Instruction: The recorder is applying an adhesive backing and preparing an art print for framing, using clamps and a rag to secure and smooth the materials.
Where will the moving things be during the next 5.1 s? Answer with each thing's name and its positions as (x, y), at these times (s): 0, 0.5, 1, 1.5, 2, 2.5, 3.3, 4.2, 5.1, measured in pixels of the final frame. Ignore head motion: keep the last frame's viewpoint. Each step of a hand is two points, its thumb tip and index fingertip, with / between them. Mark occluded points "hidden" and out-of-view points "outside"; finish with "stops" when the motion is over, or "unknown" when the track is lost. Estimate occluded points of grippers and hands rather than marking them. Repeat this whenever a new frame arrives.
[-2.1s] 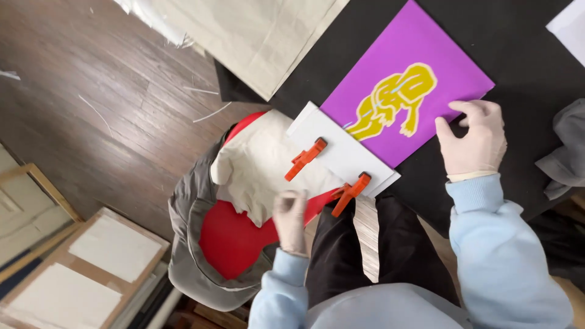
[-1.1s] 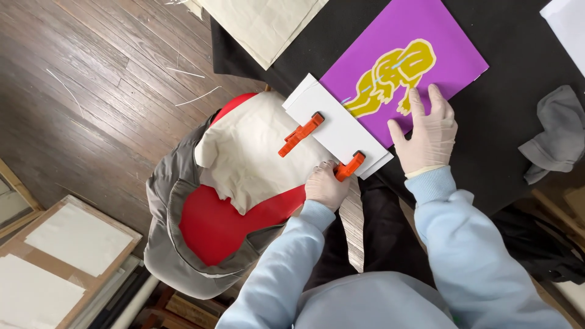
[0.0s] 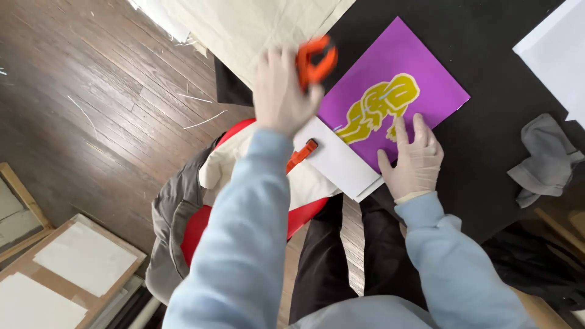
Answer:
orange spring clamp: (314, 62) (318, 20) (318, 20) (318, 20) (318, 20) (328, 12) outside outside hidden
orange spring clamp: (302, 155) (302, 155) (304, 152) (258, 173) outside outside stops
left hand: (312, 82)/(292, 51) (296, 148)/(274, 125) (302, 165)/(295, 155) (261, 182)/(253, 168) (462, 5)/outside (329, 31)/outside (356, 55)/(326, 25) (321, 163)/(321, 154) (294, 136)/(301, 126)

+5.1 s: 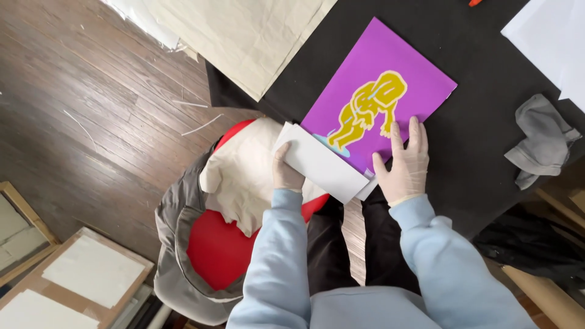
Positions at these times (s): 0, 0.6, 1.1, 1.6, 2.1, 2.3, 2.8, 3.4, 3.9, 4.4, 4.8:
white board strips: (323, 164) (325, 162) (320, 174) (291, 230) (512, 153) (537, 141) (491, 146) stops
folded purple art print with yellow figure: (375, 105) (379, 99) (375, 105) (391, 106) (406, 92) (406, 91) (383, 112) (370, 115) stops
left hand: (285, 143)/(292, 132) (278, 156)/(279, 137) (272, 173)/(269, 157) (242, 235)/(233, 213) (455, 206)/(442, 179) (469, 200)/(444, 165) (326, 187)/(311, 169) (328, 168)/(318, 167) (326, 166)/(316, 164) (334, 170)/(319, 159) (325, 172)/(321, 166)
right hand: (373, 154)/(393, 120) (374, 146)/(403, 116) (372, 148)/(404, 116) (383, 147)/(411, 116) (383, 145)/(400, 122) (381, 147)/(398, 123) (379, 159)/(385, 138) (373, 164)/(381, 144) (371, 167)/(377, 143) (360, 169)/(359, 146) (333, 186)/(342, 157)

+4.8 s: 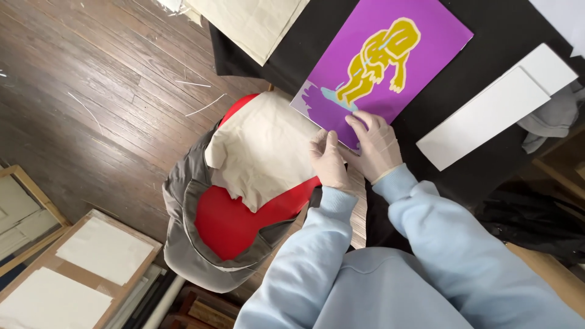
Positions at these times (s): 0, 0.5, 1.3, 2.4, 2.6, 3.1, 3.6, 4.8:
folded purple art print with yellow figure: (381, 64) (433, 32) outside outside outside outside outside outside
white grid-printed backing paper: hidden (348, 84) (371, 70) (361, 74) (361, 73) (377, 74) (375, 83) (368, 83)
left hand: (331, 136)/(326, 132) (401, 89)/(395, 71) (429, 11)/(423, 17) (408, 34)/(405, 39) (402, 43)/(400, 46) (389, 52)/(384, 59) (375, 72)/(374, 70) (361, 83)/(363, 78)
right hand: (340, 146)/(349, 117) (491, 45)/(494, 32) outside outside outside outside outside outside

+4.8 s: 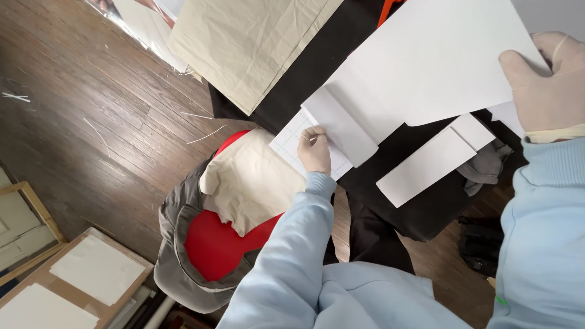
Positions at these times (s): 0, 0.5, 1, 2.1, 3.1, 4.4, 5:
folded purple art print with yellow figure: (402, 82) (400, 86) (401, 92) (398, 77) (390, 86) (394, 85) (395, 86)
white grid-printed backing paper: (329, 134) (324, 144) (321, 151) (319, 148) (327, 157) (340, 162) (333, 156)
left hand: (322, 135)/(323, 131) (317, 142)/(303, 143) (308, 154)/(300, 154) (287, 164)/(289, 159) (298, 170)/(272, 150) (308, 171)/(296, 157) (299, 175)/(287, 146)
right hand: (506, 59)/(516, 49) (509, 58)/(518, 51) (508, 57)/(516, 49) (507, 55)/(514, 49) (500, 71)/(508, 61) (503, 70)/(511, 65) (504, 72)/(509, 69)

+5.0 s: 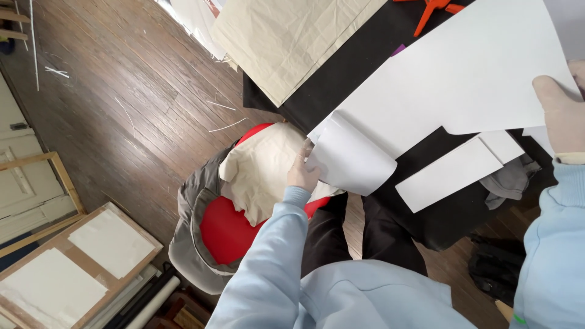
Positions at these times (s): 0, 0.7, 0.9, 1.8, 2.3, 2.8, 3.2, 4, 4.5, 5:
white grid-printed backing paper: (353, 154) (353, 171) (353, 170) (351, 169) (350, 166) (349, 175) (351, 176) (348, 176) (350, 169) (348, 171)
left hand: (317, 169)/(309, 140) (324, 159)/(310, 158) (324, 161)/(312, 156) (318, 173)/(323, 151) (323, 151)/(316, 157) (319, 160)/(308, 145) (317, 167)/(308, 144) (314, 171)/(313, 150) (318, 170)/(316, 154) (328, 191)/(325, 181)
right hand: (537, 84)/(542, 82) (535, 100)/(535, 95) (535, 97)/(534, 92) (534, 98)/(535, 90) (533, 96)/(533, 92) (533, 94)/(531, 86) (536, 92)/(537, 87) (538, 92)/(544, 79) (538, 94)/(541, 81) (531, 86)/(537, 78)

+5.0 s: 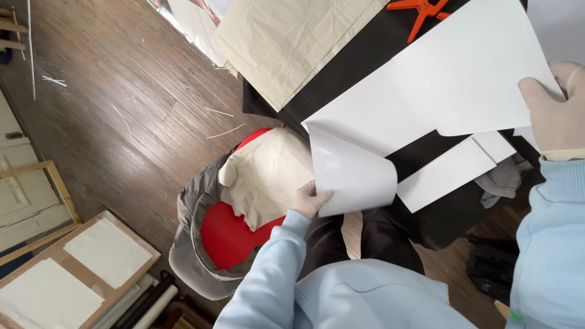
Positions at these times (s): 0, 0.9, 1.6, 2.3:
folded purple art print with yellow figure: (420, 90) (427, 91) (428, 110) (417, 95)
white grid-printed backing paper: (350, 173) (355, 181) (340, 211) (323, 173)
left hand: (331, 193)/(328, 183) (320, 196)/(318, 189) (301, 220)/(298, 223) (286, 189)/(285, 189)
right hand: (528, 84)/(533, 77) (538, 79)/(556, 65) (554, 78)/(573, 63) (540, 87)/(546, 75)

